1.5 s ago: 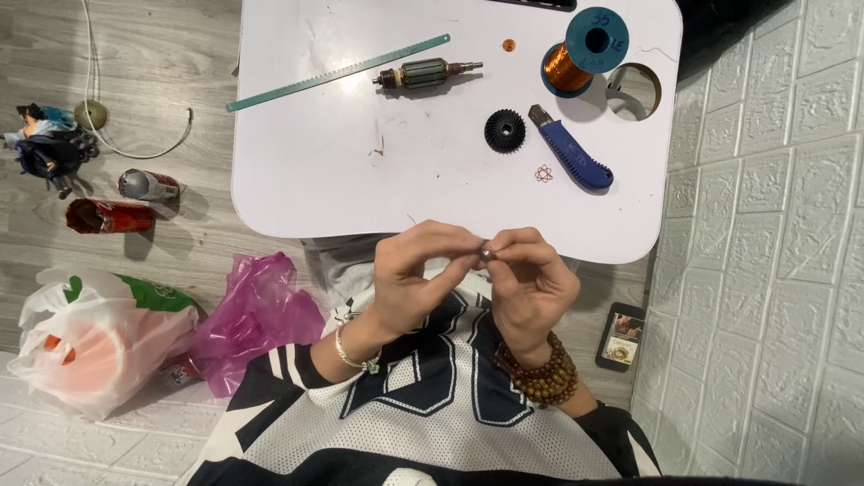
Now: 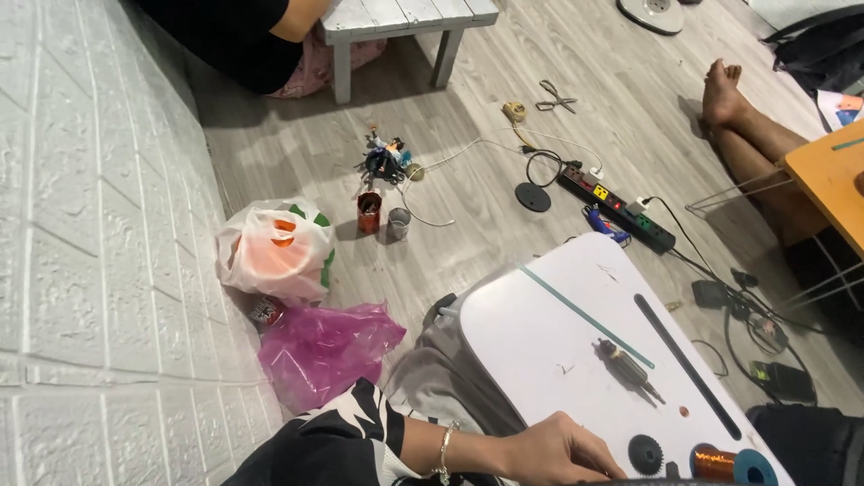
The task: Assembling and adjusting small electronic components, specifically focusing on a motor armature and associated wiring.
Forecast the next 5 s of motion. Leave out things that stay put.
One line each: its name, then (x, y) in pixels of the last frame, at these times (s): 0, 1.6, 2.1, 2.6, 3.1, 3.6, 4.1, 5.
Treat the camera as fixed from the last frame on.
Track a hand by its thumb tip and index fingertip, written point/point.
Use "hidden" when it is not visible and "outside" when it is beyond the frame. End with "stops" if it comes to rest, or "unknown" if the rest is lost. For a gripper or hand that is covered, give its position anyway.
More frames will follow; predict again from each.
left hand: (607, 483)/(617, 482) (615, 481)/(626, 482) outside outside (622, 473)/(634, 473) (625, 477)/(643, 474) (622, 471)/(641, 471) (625, 479)/(640, 473)

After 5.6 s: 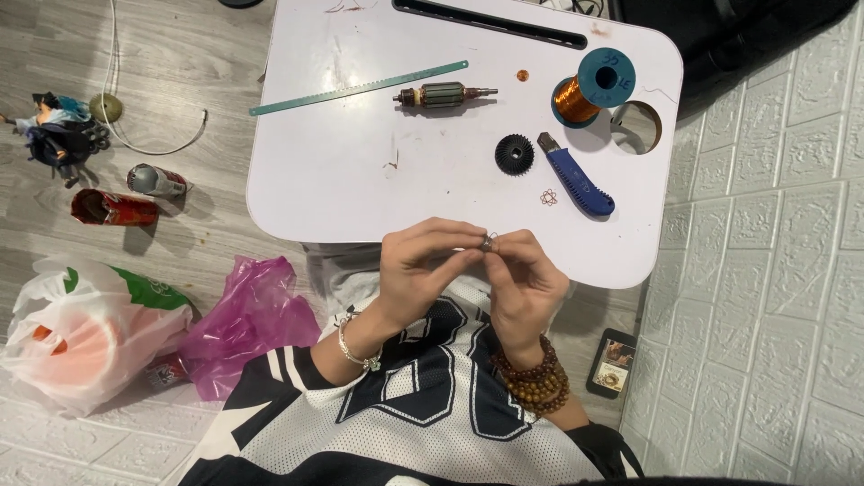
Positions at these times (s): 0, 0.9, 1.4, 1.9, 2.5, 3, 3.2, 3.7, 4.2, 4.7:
small metal ring with thin copper wire: (489, 243) hidden hidden hidden (487, 275) (485, 276) (484, 277) (478, 271) (466, 259) (472, 264)
left hand: (478, 251)/(483, 238) (463, 263)/(466, 255) (471, 273)/(478, 262) (487, 294)/(493, 285) (480, 281)/(481, 274) (472, 283)/(478, 274) (473, 287)/(479, 274) (470, 276)/(476, 268) (455, 263)/(460, 254) (461, 265)/(465, 259)

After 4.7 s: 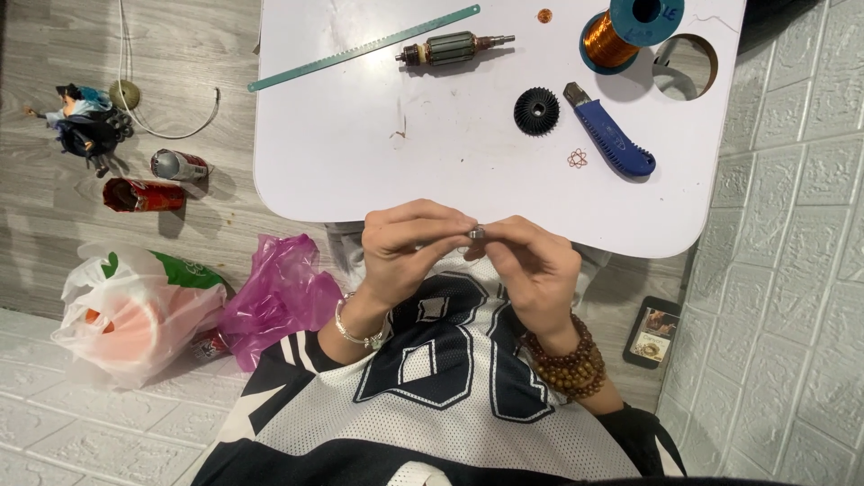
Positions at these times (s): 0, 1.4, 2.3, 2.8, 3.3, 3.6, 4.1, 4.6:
small metal ring with thin copper wire: (477, 235) (479, 239) (476, 248) (481, 249) (479, 257) (481, 255) (475, 242) (473, 250)
left hand: (466, 237)/(468, 230) (472, 246)/(475, 229) (465, 251)/(472, 245) (463, 253)/(472, 247) (470, 259)/(473, 249) (474, 261)/(479, 248) (465, 250)/(477, 253) (465, 252)/(470, 258)
right hand: (489, 238)/(475, 230) (484, 247)/(489, 236) (482, 251)/(483, 243) (489, 252)/(492, 239) (488, 251)/(487, 238) (490, 247)/(487, 234) (486, 246)/(485, 235) (482, 256)/(479, 242)

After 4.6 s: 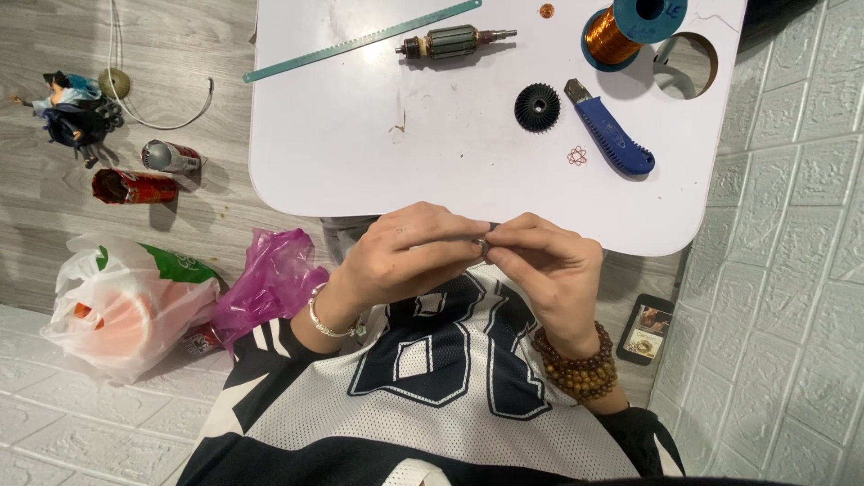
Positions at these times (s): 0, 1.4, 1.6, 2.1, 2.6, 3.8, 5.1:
left hand: (475, 246)/(480, 252) (482, 247)/(485, 243) (481, 249)/(482, 243) (472, 251)/(478, 245) (469, 249)/(472, 246) (468, 262)/(470, 258) (464, 259)/(471, 249)
right hand: (491, 250)/(489, 237) (492, 249)/(490, 232) (483, 254)/(484, 237) (484, 255)/(484, 242) (482, 251)/(482, 238) (479, 254)/(485, 247) (473, 247)/(468, 256)

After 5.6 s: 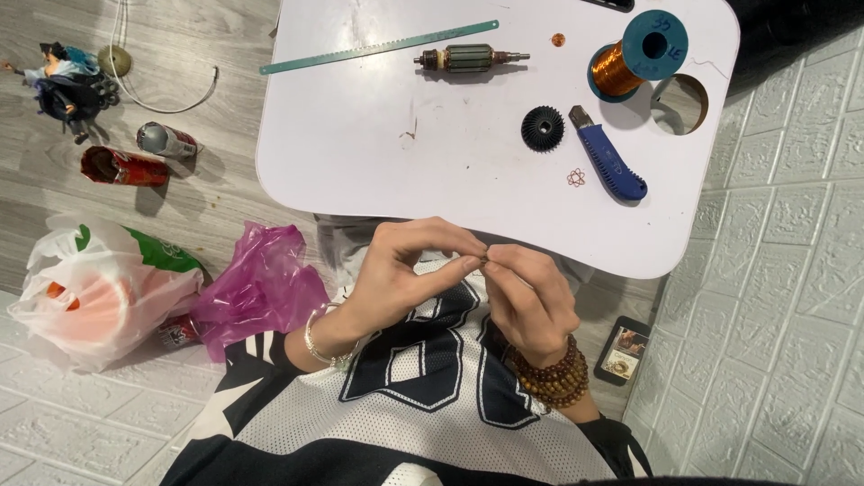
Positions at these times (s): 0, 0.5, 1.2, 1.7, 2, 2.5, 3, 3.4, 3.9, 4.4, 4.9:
small metal ring with thin copper wire: (483, 259) (486, 249) (497, 257) (511, 253) (506, 251) (497, 254) (496, 249) (493, 246) (498, 259) (508, 259) (506, 259)
left hand: (477, 264)/(484, 256) (481, 258)/(485, 251) (485, 261)/(496, 252) (493, 261)/(506, 255) (497, 259)/(506, 246) (486, 260)/(492, 250) (488, 253)/(496, 242) (492, 251)/(498, 234) (489, 259)/(494, 254) (499, 267)/(505, 262) (495, 266)/(505, 254)
right hand: (484, 252)/(484, 261) (483, 245)/(483, 256) (502, 258)/(507, 255) (512, 255)/(518, 249) (509, 254)/(516, 248) (497, 252)/(498, 258) (497, 247)/(495, 256) (496, 242)/(492, 250) (506, 257)/(505, 262) (512, 258)/(520, 253) (509, 261)/(516, 257)

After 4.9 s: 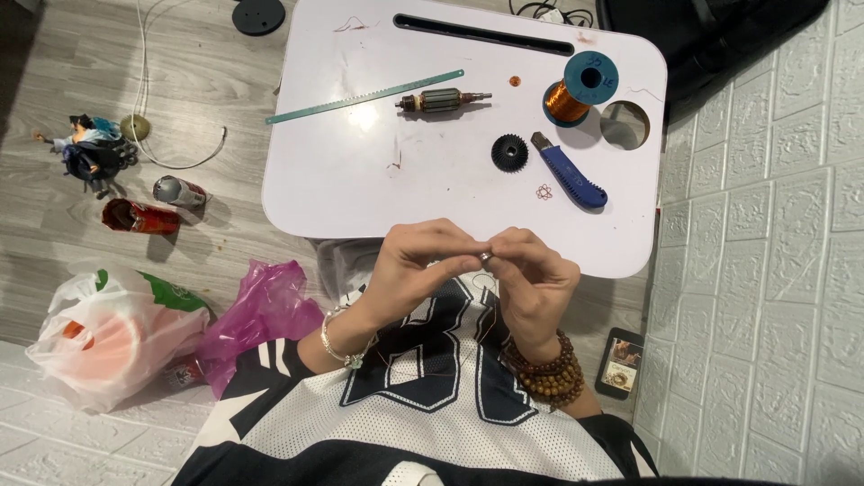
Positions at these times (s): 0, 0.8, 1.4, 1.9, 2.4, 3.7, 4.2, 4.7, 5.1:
small metal ring with thin copper wire: (486, 255) (496, 277) hidden hidden hidden hidden hidden hidden hidden
left hand: (477, 263)/(485, 250) (490, 291)/(497, 277) (499, 293)/(508, 285) (493, 300)/(497, 290) (492, 297)/(491, 291) (483, 290)/(485, 280) (475, 270)/(482, 268) (465, 260)/(477, 259) (467, 256)/(478, 252)
right hand: (490, 258)/(495, 252) (497, 276)/(511, 264) (502, 280)/(518, 267) (497, 282)/(511, 270) (496, 282)/(509, 270) (479, 277)/(474, 276) (486, 252)/(477, 253) (480, 256)/(470, 242) (480, 257)/(474, 242)

